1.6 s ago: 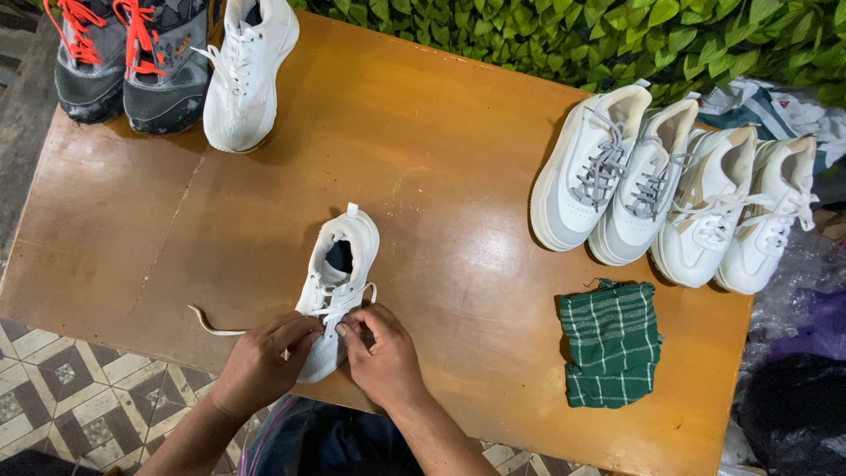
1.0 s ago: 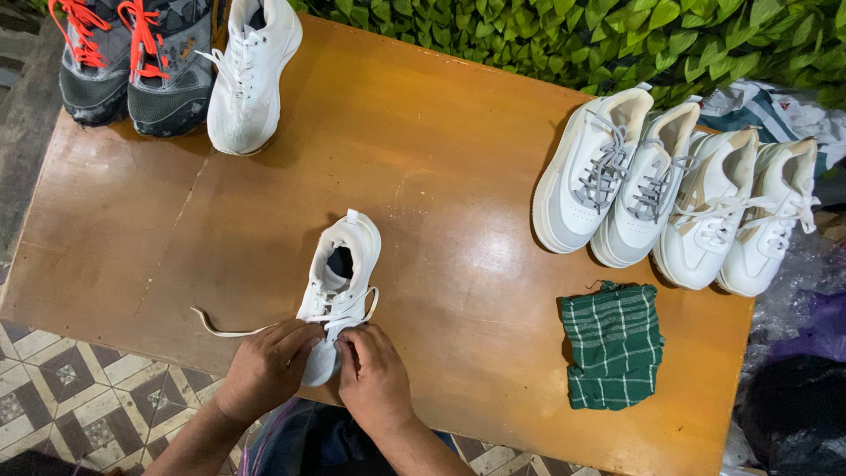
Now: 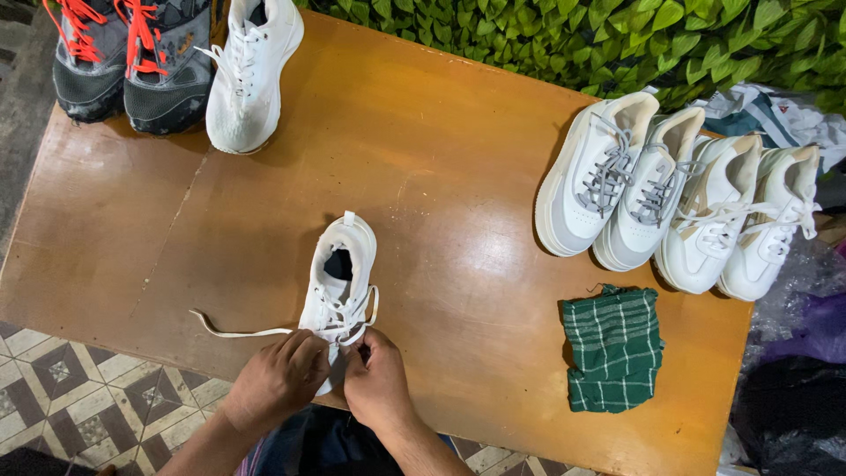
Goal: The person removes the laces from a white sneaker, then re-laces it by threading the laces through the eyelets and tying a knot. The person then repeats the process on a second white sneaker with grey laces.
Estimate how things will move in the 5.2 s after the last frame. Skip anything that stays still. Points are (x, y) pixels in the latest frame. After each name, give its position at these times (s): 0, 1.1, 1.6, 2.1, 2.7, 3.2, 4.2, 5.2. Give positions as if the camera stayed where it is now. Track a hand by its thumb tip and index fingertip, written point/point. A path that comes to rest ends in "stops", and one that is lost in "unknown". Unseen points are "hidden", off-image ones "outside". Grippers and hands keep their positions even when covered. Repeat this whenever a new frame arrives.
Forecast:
white shoelace: (334, 331) (341, 333) (334, 333) (342, 347) (337, 346) (329, 347) (329, 354) (325, 328)
left hand: (323, 357)/(317, 349) (334, 359)/(329, 354) (332, 359)/(320, 335) (324, 362)/(312, 340) (293, 354)/(288, 351) (275, 348)/(275, 341) (240, 343)/(237, 323) (296, 293)/(284, 255)
right hand: (345, 346)/(340, 347) (358, 348)/(355, 343) (362, 363)/(369, 351) (525, 363)/(517, 362) (491, 351)/(513, 339) (374, 353)/(378, 349) (403, 354)/(413, 326) (353, 300)/(357, 252)

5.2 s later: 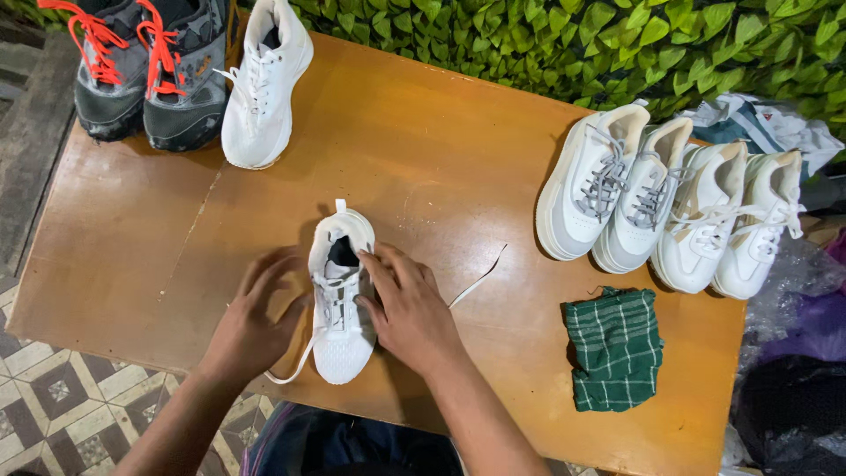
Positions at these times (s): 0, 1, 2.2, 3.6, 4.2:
white shoelace: (336, 331) (316, 382) (333, 338) (336, 328) (324, 333)
left hand: (307, 298)/(295, 261) (313, 388)/(325, 400) (196, 331)/(196, 325) (325, 316)/(343, 282) (311, 344)/(319, 322)
right hand: (363, 303)/(366, 257) (307, 440)/(311, 428) (477, 411)/(476, 392) (348, 340)/(345, 357) (341, 344)/(340, 361)

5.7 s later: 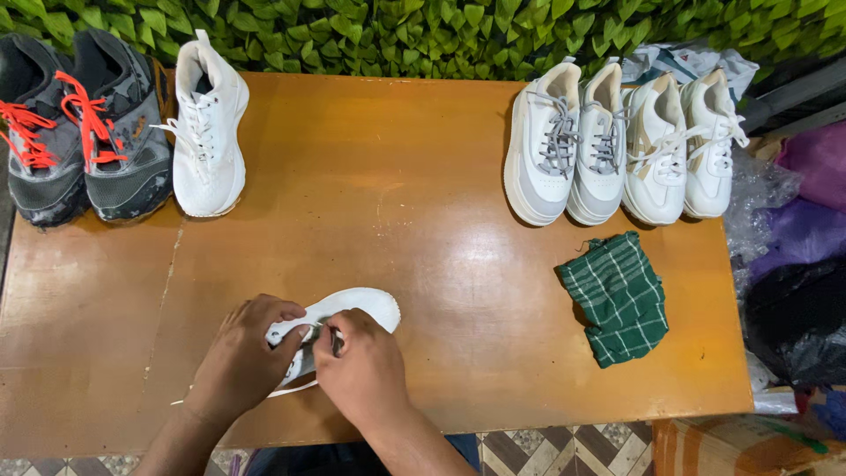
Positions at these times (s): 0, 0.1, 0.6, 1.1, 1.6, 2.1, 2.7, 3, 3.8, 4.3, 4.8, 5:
white knit sneaker: (315, 337) (318, 339) (315, 340) (315, 344) (315, 346) (319, 341) (307, 349) (307, 348) (308, 347) (303, 344) stops
white shoelace: (315, 336) (327, 337) (318, 339) (323, 338) (326, 334) (327, 338) (318, 337) (318, 336) (320, 333) (299, 324) (299, 322) (307, 320)
left hand: (303, 330)/(301, 313) (308, 335)/(311, 316) (304, 343)/(311, 327) (313, 332)/(320, 326) (319, 332)/(320, 325) (318, 332)/(311, 330) (312, 328)/(310, 332) (312, 328)/(311, 332) (313, 327)/(317, 319) (155, 310)/(155, 307) (113, 342)/(107, 338) (193, 376)/(178, 356)
right hand: (324, 328)/(330, 327) (335, 339)/(340, 339) (327, 354)/(338, 346) (331, 341)/(335, 336) (340, 342)/(340, 339) (334, 343)/(338, 345) (327, 341)/(333, 339) (327, 337)/(336, 337) (326, 334)/(330, 334) (337, 369)/(338, 333) (308, 373)/(330, 373) (314, 377)/(320, 373)

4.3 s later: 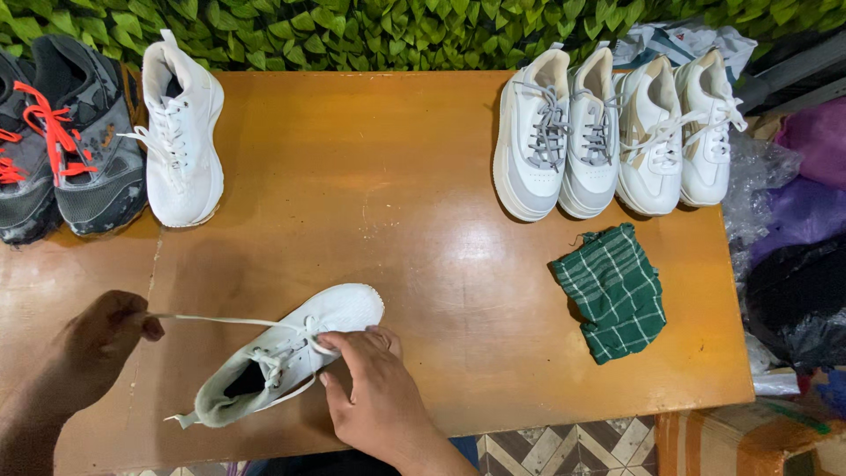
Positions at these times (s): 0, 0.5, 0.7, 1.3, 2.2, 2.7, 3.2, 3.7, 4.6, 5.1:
white knit sneaker: (287, 354) (284, 351) (284, 351) (267, 341) (246, 334) (236, 328) (239, 326) (242, 323) (247, 320) (254, 322)
white shoelace: (291, 327) (289, 326) (294, 326) (313, 340) (281, 341) (267, 328) (271, 328) (272, 326) (279, 330) (281, 324)
left hand: (140, 319)/(141, 315) (99, 353)/(93, 348) (180, 386)/(164, 366) (238, 374)/(232, 349) (277, 368)/(276, 354) (283, 363)/(285, 350) (284, 366)/(284, 349) (283, 365)/(281, 347) (288, 358)/(276, 350) (281, 366)/(277, 338)
right hand: (324, 377)/(324, 341) (297, 380)/(321, 379) (302, 385)/(309, 380) (378, 406)/(389, 356) (348, 380)/(344, 365) (281, 350)/(283, 344) (275, 348)/(285, 344) (279, 341)/(294, 337) (288, 336)/(293, 332) (292, 338)/(299, 326)

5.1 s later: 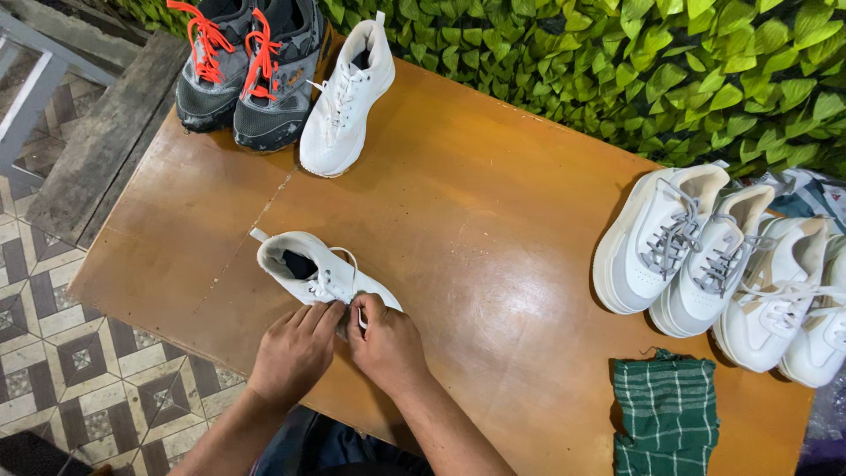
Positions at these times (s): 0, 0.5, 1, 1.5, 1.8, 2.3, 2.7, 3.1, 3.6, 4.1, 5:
white knit sneaker: (328, 283) (312, 286) (307, 280) (307, 279) (307, 277) (305, 278) (288, 299) (295, 303) (296, 316) (316, 330) (362, 328)
white shoelace: (346, 295) (347, 293) (338, 298) (334, 301) (336, 299) (333, 301) (307, 317) (287, 309) (276, 308) (316, 341) (343, 343)
left hand: (329, 331)/(337, 305) (323, 326)/(339, 304) (327, 322)/(328, 299) (326, 323)/(320, 311) (331, 319)/(329, 307) (328, 320)/(324, 307) (251, 315)/(242, 301) (142, 265)/(134, 261) (107, 239)/(100, 238) (299, 343)/(300, 315) (315, 328)/(313, 311)
right hand: (350, 312)/(360, 305) (353, 309)/(363, 304) (348, 306)/(358, 304) (342, 309)/(349, 309) (340, 309)/(346, 310) (336, 309)/(344, 301) (336, 360)/(371, 309) (320, 378)/(364, 322) (328, 381)/(371, 337) (374, 310)/(377, 314) (403, 290)/(391, 300)

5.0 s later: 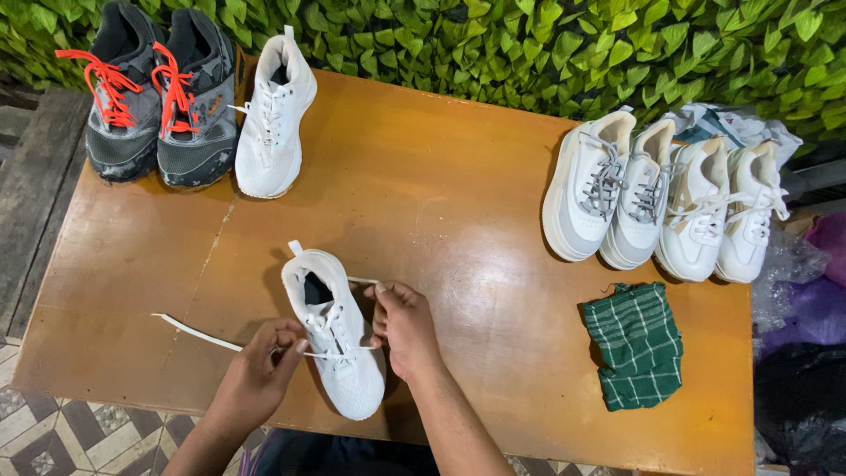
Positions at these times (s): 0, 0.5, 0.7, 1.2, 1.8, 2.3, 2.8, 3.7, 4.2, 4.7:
white knit sneaker: (333, 333) (333, 333) (333, 333) (333, 333) (368, 323) (364, 324) (360, 323) (355, 327) stops
white shoelace: (333, 354) (347, 341) (351, 340) (337, 336) (334, 339) (327, 340) (326, 340) (342, 336) stops
left hand: (301, 347)/(294, 332) (300, 350)/(299, 348) (290, 337)/(288, 327) (189, 302)/(179, 293) (233, 269)/(213, 291) (212, 272)/(182, 274) (252, 311)/(249, 306) (330, 346)/(333, 337) (339, 346)/(331, 337) (335, 350)/(330, 358)
right hand: (380, 287)/(370, 300) (450, 262)/(434, 254) (467, 274)/(453, 273) (441, 331)/(462, 299) (341, 359)/(379, 325) (340, 364)/(377, 327) (355, 327)/(365, 323) (354, 327)/(354, 330) stops

